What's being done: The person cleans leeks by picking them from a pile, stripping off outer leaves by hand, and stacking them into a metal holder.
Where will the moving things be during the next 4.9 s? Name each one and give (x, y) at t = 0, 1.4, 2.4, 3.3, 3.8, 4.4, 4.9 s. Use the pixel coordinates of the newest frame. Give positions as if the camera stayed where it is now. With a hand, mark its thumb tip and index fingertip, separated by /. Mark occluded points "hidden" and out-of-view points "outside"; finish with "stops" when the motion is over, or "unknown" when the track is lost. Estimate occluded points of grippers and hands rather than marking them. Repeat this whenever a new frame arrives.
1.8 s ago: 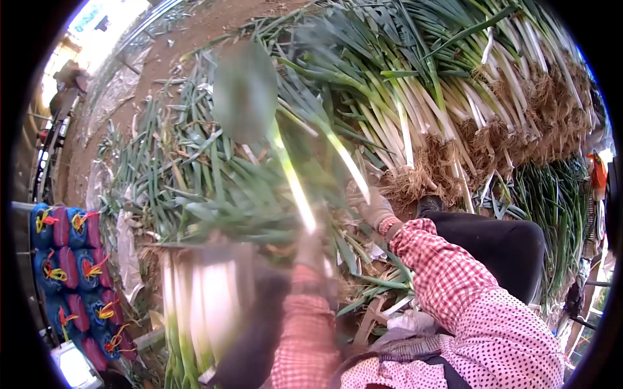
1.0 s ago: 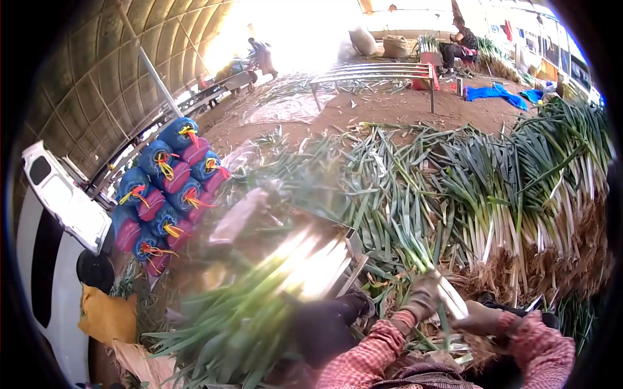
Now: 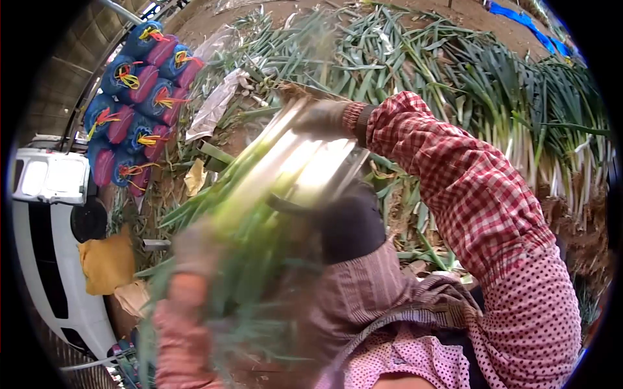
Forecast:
small bunch of leeks: (241, 190) (282, 163) (223, 142) (223, 157) (257, 129) hidden hidden
small bunch of leeks: hidden hidden hidden hidden hidden (535, 154) (530, 139)
left hand: (231, 247)/(209, 231) (272, 215)/(263, 215) (215, 184)/(212, 183) (214, 186)/(216, 187) (212, 189)/(211, 185) (380, 146)/(363, 144) (459, 181)/(452, 179)
right hand: (305, 136)/(301, 133) (366, 101)/(363, 68) (276, 94)/(275, 96) (270, 116)/(272, 115) (289, 122)/(283, 118) (525, 175)/(536, 176) (518, 160)/(520, 165)

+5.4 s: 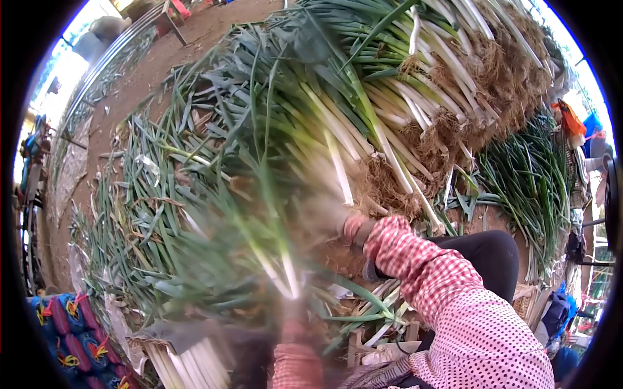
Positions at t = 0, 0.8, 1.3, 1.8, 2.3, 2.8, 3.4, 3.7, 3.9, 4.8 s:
small bunch of leeks: (273, 245) (237, 241) (235, 261) (276, 294) (317, 351) hidden outside outside outside outside
left hand: (301, 287)/(297, 283) (285, 293)/(293, 291) (288, 303)/(290, 297) (349, 347)/(322, 334) (298, 340)/(321, 309) unknown
right hand: (305, 223)/(309, 215) (336, 149)/(354, 145) (293, 244)/(298, 238) (310, 343)/(310, 326) outside unknown

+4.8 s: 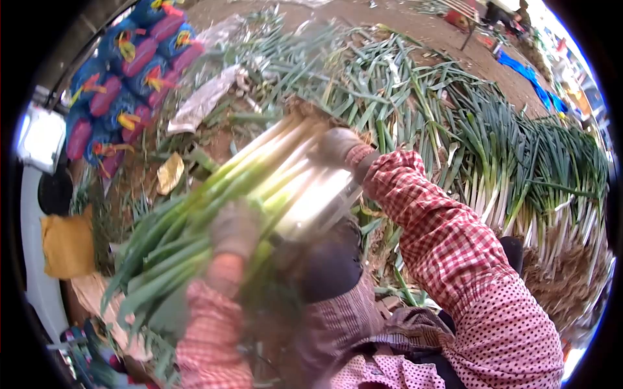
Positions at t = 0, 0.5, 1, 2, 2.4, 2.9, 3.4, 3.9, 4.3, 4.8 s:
small bunch of leeks: (271, 193) (260, 203) (267, 205) (242, 208) (242, 208) (242, 208) hidden hidden hidden hidden
small bunch of leeks: hidden hidden hidden hidden hidden hidden (510, 198) (512, 193) (495, 178) (456, 196)
left hand: (255, 211)/(245, 208) (249, 217)/(246, 213) (247, 220)/(247, 214) (226, 329)/(210, 333) (180, 284)/(174, 283) (196, 252)/(193, 259) (206, 248)/(188, 239) (442, 235)/(434, 229) (445, 202)/(444, 212) (414, 238)/(413, 239)
right hand: (311, 154)/(326, 154) (272, 200)/(284, 200) (411, 89)/(402, 91) (295, 171)/(297, 154) (298, 168)/(307, 142) (293, 168)/(303, 145) (444, 258)/(442, 252) (487, 212)/(493, 224) (463, 201)/(459, 202) (452, 220)/(445, 222)

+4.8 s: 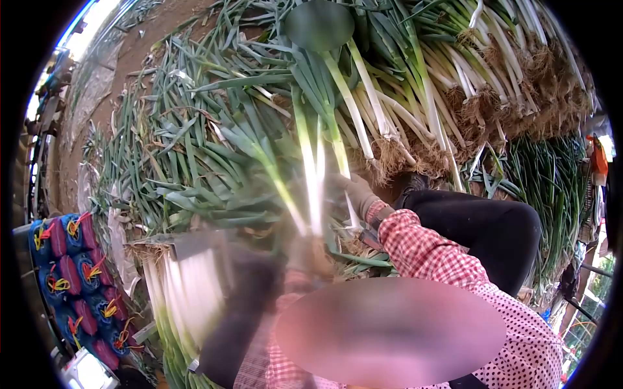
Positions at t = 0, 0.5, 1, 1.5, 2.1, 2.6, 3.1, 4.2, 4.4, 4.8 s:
small bunch of leeks: (297, 167) (308, 180) (249, 151) (287, 183) (284, 214) (321, 318) outside (159, 313) (159, 313) hidden
thick single leek: (354, 54) (354, 54) (354, 54) (354, 54) (354, 54) (354, 54) (354, 54) (354, 54) (354, 54) (335, 85)
left hand: (313, 230)/(317, 228) (313, 232)/(317, 231) (301, 215)/(296, 207) (325, 222)/(322, 221) (326, 226)/(337, 227) (274, 250)/(292, 225) outside (176, 351)/(171, 349) (180, 355)/(170, 352) (261, 225)/(257, 225)
right hand: (333, 178)/(332, 181) (327, 203)/(336, 200) (335, 130)/(345, 127) (342, 183)/(350, 170) (326, 270)/(327, 242) outside/(413, 362) (144, 351)/(138, 350) (163, 295)/(146, 296) (275, 202)/(265, 192) (338, 153)/(350, 149)

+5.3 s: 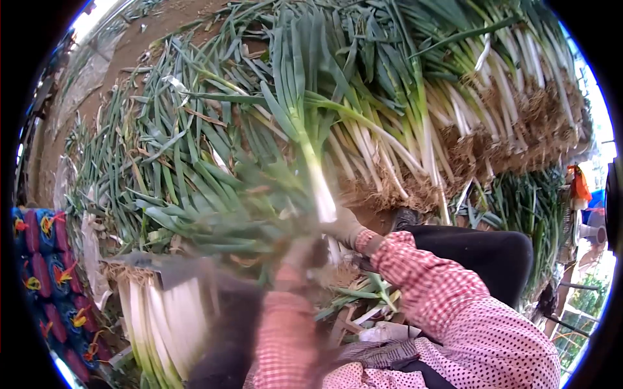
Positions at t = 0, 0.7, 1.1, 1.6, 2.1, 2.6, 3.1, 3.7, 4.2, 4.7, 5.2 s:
thick single leek: (307, 148) (346, 263) (363, 309) (461, 372) hidden (134, 374) (129, 355) (138, 366) (131, 344) stops
left hand: (313, 226)/(323, 234) (336, 261)/(345, 259) (330, 278)/(312, 270) (447, 321)/(450, 319) unknown
right hand: (315, 224)/(324, 221) (382, 342)/(384, 325) (430, 388)/(426, 357) outside unknown

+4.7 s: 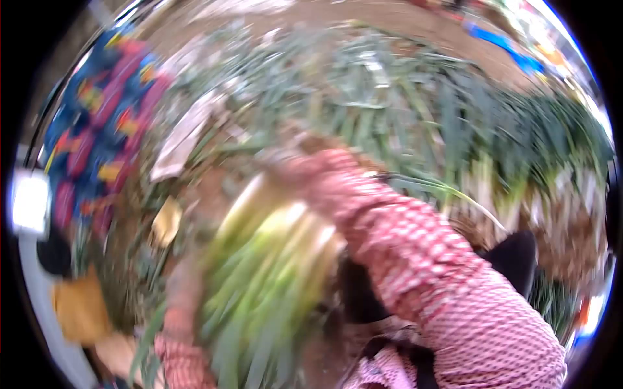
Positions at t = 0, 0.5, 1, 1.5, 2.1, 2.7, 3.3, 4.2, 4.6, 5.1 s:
bunch of slender leeks: (448, 190) (448, 190) (429, 185) (386, 175) (405, 177) (419, 194) (414, 209) (446, 212) (427, 212) (442, 216)
left hand: (200, 267)/(196, 261) (315, 230)/(305, 235) (457, 219)/(452, 230) (453, 209)/(452, 211) (464, 204)/(463, 208) (457, 228)/(454, 228) (443, 246)/(445, 246) (469, 241)/(475, 245) (454, 256)/(453, 256) (462, 258)/(464, 258)
right hand: (263, 176)/(255, 160) (457, 242)/(456, 239) (480, 214)/(482, 215) (434, 141)/(435, 143) (480, 195)/(481, 197) (455, 212)/(460, 206) (454, 233)/(448, 237) (497, 278)/(485, 275) (460, 241)/(460, 246) (482, 240)/(482, 241)

